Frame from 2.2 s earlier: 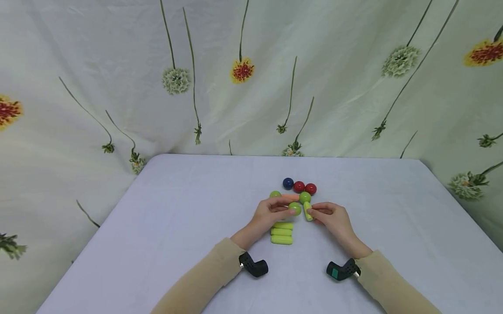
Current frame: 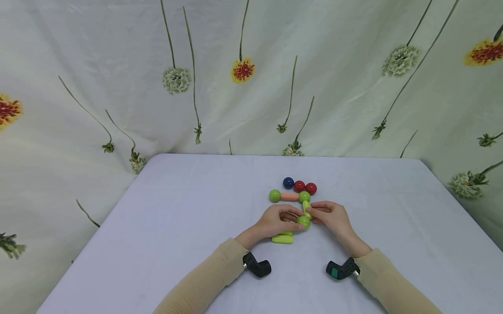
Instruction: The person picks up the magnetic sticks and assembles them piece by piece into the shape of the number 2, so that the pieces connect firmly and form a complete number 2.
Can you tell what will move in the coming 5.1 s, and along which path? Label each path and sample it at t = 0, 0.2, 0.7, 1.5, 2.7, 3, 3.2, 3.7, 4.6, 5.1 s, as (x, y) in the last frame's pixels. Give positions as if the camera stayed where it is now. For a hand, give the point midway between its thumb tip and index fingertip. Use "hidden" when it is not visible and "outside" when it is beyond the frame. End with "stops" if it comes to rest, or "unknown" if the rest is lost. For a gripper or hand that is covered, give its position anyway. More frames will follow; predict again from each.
left hand: (293, 220) (294, 221) (296, 222) (295, 222) (262, 220) (265, 220) (267, 221) (268, 221) (270, 217) (273, 219)
right hand: (299, 206) (299, 207) (298, 206) (298, 207) (303, 223) stops

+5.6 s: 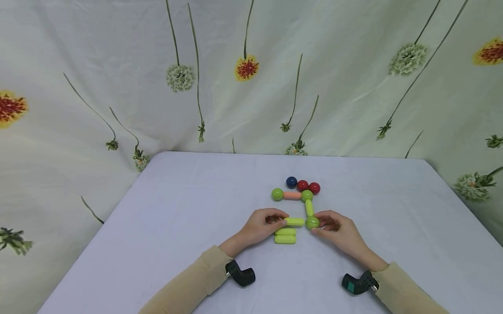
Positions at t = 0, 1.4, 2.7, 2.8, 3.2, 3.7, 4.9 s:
left hand: (277, 219) (279, 221) (271, 179) (273, 177) (279, 177) (283, 179) (276, 174)

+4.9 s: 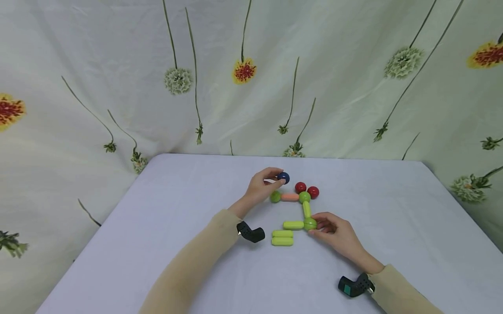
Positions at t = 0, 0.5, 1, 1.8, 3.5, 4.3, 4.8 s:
blue magnetic ball: (283, 178) (277, 192) (273, 208) (273, 216) (275, 222) stops
left hand: (274, 176) (267, 191) (263, 207) (264, 215) (267, 221) stops

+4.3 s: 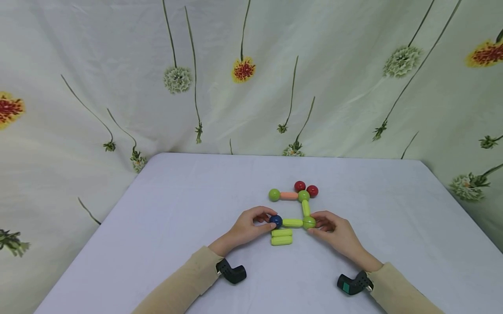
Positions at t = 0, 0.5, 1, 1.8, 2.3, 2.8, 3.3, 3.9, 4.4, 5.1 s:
lime green magnetic stick: (281, 241) (281, 241) (281, 241) (281, 241) (279, 247) (278, 253) stops

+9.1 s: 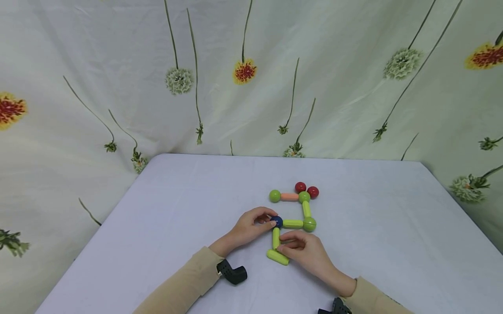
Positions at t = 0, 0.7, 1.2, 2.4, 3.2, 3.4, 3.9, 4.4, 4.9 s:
red magnetic ball: (313, 192) (313, 192) (313, 192) (314, 192) (319, 201) (319, 204) (314, 212) (303, 223) (292, 232)
right hand: (270, 243) (282, 221) (302, 195) (303, 192) (308, 199) (308, 202) (304, 211) (293, 222) (282, 231)

